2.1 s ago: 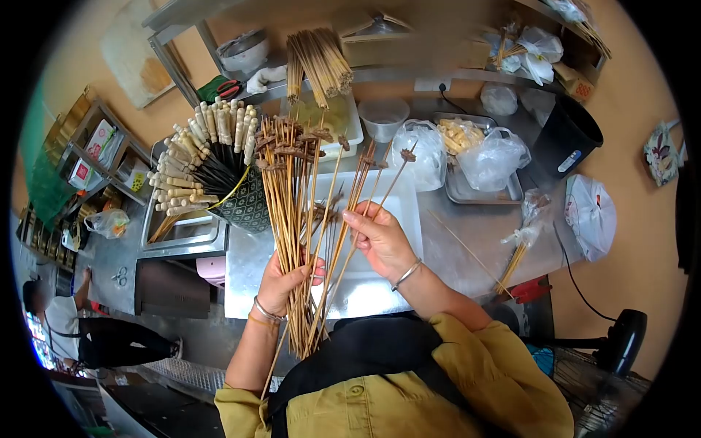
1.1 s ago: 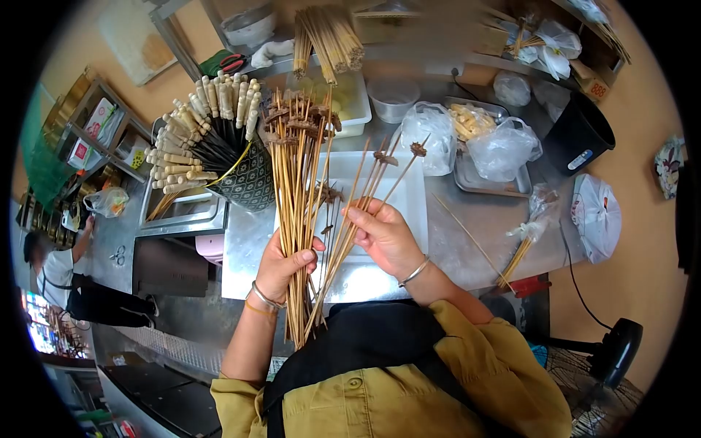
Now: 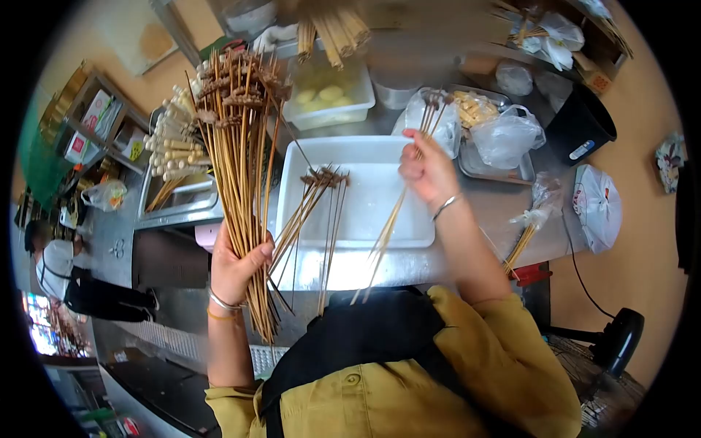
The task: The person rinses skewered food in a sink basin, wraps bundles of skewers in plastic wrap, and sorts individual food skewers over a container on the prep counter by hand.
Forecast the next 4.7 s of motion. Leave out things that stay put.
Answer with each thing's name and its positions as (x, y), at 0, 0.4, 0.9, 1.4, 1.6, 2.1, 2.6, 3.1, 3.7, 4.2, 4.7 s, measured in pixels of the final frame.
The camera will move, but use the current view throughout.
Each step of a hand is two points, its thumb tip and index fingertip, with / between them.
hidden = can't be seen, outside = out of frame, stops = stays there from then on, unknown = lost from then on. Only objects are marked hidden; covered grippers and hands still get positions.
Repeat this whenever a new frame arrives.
large bundle of meat skewers: (243, 184) (240, 200) (232, 210) (236, 219) (234, 218) (149, 300) (189, 282) (186, 295) (198, 284) (244, 244) (254, 240)
small bunch of meat skewers: (403, 195) (336, 222) (337, 240) (342, 248) (342, 248) (342, 248) (342, 248) (342, 248) hidden hidden hidden
single meat skewer: hidden hidden hidden (296, 205) (292, 212) (316, 189) (319, 219) hidden hidden hidden hidden
left hand: (271, 243)/(255, 222) (266, 258)/(251, 236) (256, 263)/(242, 240) (261, 277)/(245, 248) (259, 283)/(244, 251) (204, 364)/(188, 339) (227, 330)/(211, 313) (228, 342)/(214, 325) (231, 323)/(216, 297) (273, 285)/(251, 248) (281, 277)/(269, 242)
right hand: (418, 135)/(410, 134) (330, 180)/(327, 182) (324, 203)/(325, 202) (298, 187)/(302, 195) (283, 174)/(283, 184) (310, 182)/(305, 165) (309, 204)/(309, 192) (271, 233)/(277, 229) (324, 227)/(324, 201) (251, 244)/(249, 236) (272, 224)/(271, 219)

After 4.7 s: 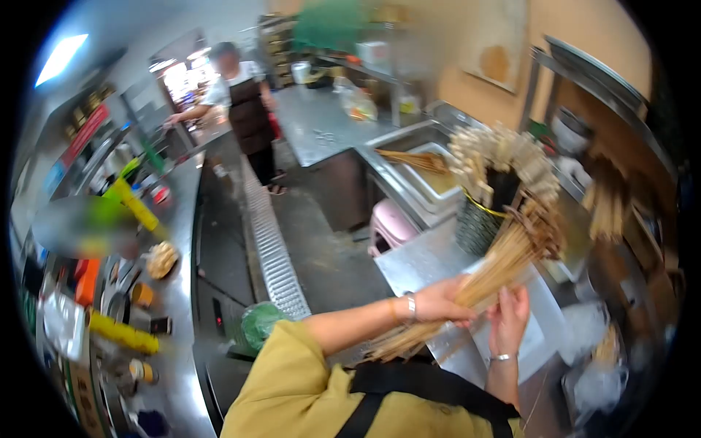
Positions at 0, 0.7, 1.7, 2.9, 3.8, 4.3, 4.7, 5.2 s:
large bundle of meat skewers: (484, 280) (500, 278) (496, 273) (505, 294) (515, 309) (498, 277) (500, 289) (519, 300)
left hand: (474, 316)/(484, 291) (475, 315)/(483, 296) (469, 315)/(479, 296) (474, 330)/(484, 306) (482, 343)/(492, 322) (479, 317)/(482, 293) (482, 335)/(485, 311) (496, 339)/(501, 314)
right hand: (504, 287)/(505, 284) (513, 289)/(512, 290) (532, 302)/(525, 299) (517, 309)/(509, 311) (527, 328)/(515, 328) (589, 386)/(584, 390) (550, 371)/(553, 371) (540, 305)/(532, 296)

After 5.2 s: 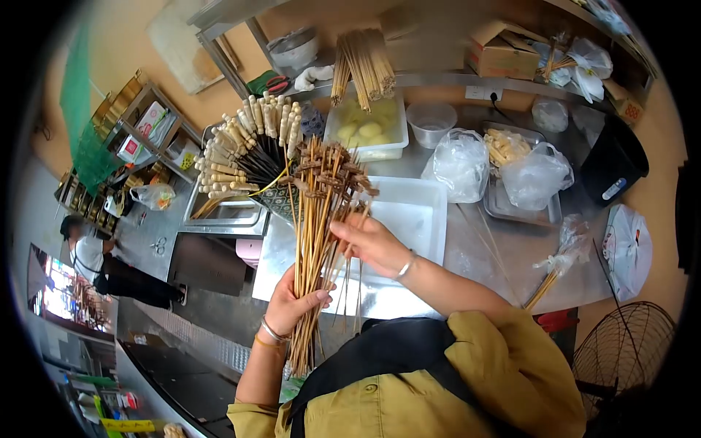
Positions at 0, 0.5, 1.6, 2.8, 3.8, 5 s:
large bundle of meat skewers: (314, 243) (294, 250) (307, 260) (298, 268) (299, 255) (205, 287)
bunch of meat skewers: hidden (336, 262) (340, 267) (341, 264) (329, 282) (349, 274)
left hand: (326, 292)/(319, 265) (303, 295)/(303, 270) (313, 308)/(308, 272) (308, 308)/(300, 276) (315, 277)/(307, 256) (223, 297)/(216, 279)
right hand: (335, 228)/(329, 225) (328, 224)/(332, 226) (333, 237)/(332, 238) (336, 231)/(330, 228) (323, 248)/(323, 248) (343, 236)/(344, 226)

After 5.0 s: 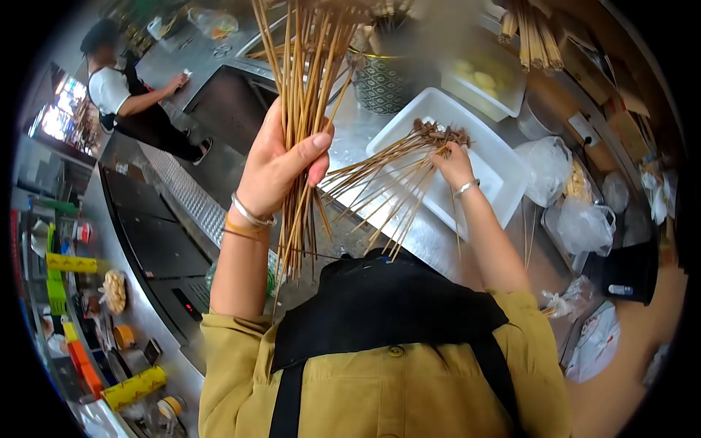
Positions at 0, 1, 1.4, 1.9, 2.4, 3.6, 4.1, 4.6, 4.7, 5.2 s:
large bundle of meat skewers: (302, 109) (235, 90) (386, 76) (399, 81) (414, 111) (405, 138) (401, 160) (404, 159) (406, 159) (354, 136)
bunch of meat skewers: (403, 192) (417, 177) (417, 177) (417, 177) (417, 177) hidden hidden hidden hidden hidden
bare bamboo skewer: hidden (588, 245) (558, 243) (519, 237) (523, 248) stops
bunch of meat skewers: hidden hidden hidden hidden hidden (451, 150) (443, 173) (441, 177) (440, 179) (425, 171)
left hand: (328, 137)/(321, 109) (253, 133)/(250, 109) (397, 120)/(384, 88) (423, 119)/(406, 91) (423, 152)/(418, 122) (401, 180)/(407, 150) (405, 195)/(410, 163) (399, 201)/(402, 174) (402, 204)/(405, 178) (353, 181)/(356, 152)
right hand: (430, 153)/(436, 144) (565, 221)/(561, 222) (549, 277)/(546, 280) (522, 243)/(520, 238) (472, 158)/(462, 154) (473, 135)/(466, 131) (450, 151)/(450, 152) (477, 143)/(473, 145) (479, 143)/(472, 146) (501, 130)/(493, 137)

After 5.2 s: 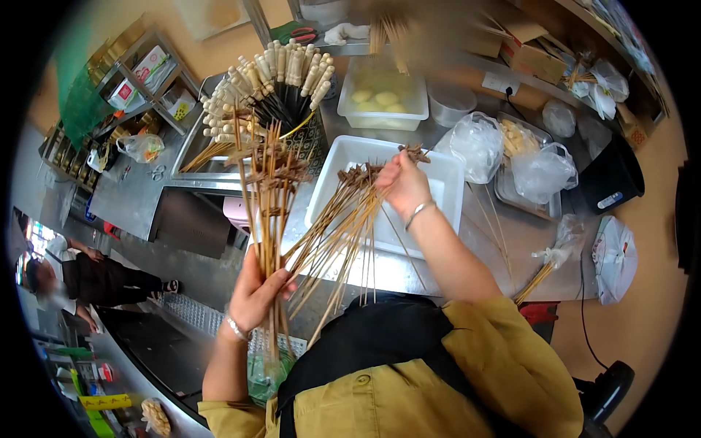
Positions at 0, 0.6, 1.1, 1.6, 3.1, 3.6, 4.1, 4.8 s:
large bundle of meat skewers: (269, 235) (247, 249) (314, 211) (322, 213) (306, 221) (338, 207) (326, 215) (324, 220)
bunch of meat skewers: (353, 224) (336, 188) (367, 181) (370, 208) (370, 208) (370, 208) hidden hidden
small piece of meat: hidden (417, 199) (417, 199) hidden (424, 179) (459, 188) (476, 233) (476, 233)
left hand: (285, 272)/(278, 247) (268, 267)/(256, 238) (337, 250)/(323, 224) (334, 229)/(328, 213) (321, 245)/(314, 229) (341, 224)/(345, 216) (334, 233)/(341, 219) (338, 242)/(337, 226)
right hand: (404, 149)/(399, 161) (346, 115)/(334, 129) (375, 119)/(364, 132) (415, 199)/(411, 193) (422, 185)/(420, 181) (454, 194)/(455, 188) (357, 200)/(358, 201) (364, 204)/(368, 208)

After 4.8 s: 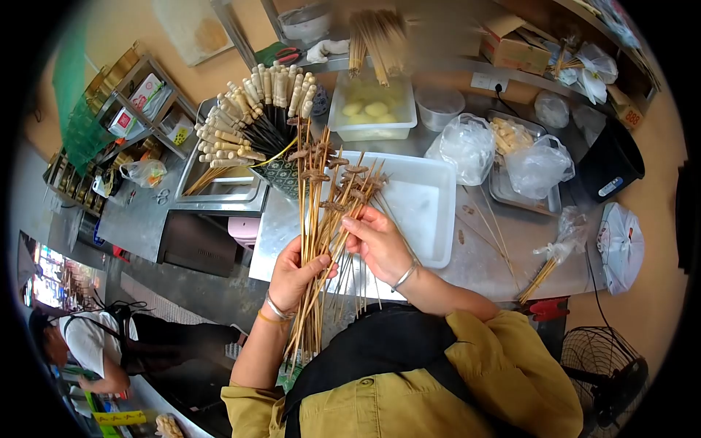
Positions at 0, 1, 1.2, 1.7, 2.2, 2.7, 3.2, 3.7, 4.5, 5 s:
large bundle of meat skewers: (311, 235) (315, 233) (313, 232) (306, 233) (317, 237) (324, 241) (311, 229) (118, 277) (292, 230) (312, 235)
bunch of meat skewers: (342, 235) (341, 246) (341, 248) (347, 246) (346, 248) (350, 251) (347, 251) (363, 215) (323, 250) hidden
left hand: (325, 256)/(324, 240) (332, 257)/(331, 242) (331, 255)/(328, 240) (326, 258)/(323, 246) (328, 268)/(329, 257) (331, 270)/(335, 255) (326, 263)/(323, 256) (128, 284)/(135, 272) (296, 250)/(296, 257) (312, 250)/(323, 246)
right hand: (347, 218)/(351, 221) (343, 229)/(343, 227) (347, 224)/(346, 225) (355, 217)/(356, 218) (343, 227)/(342, 225) (347, 225)/(348, 226) (359, 210)/(348, 225) (423, 138)/(417, 151) (334, 212)/(338, 201) (344, 215)/(342, 217)

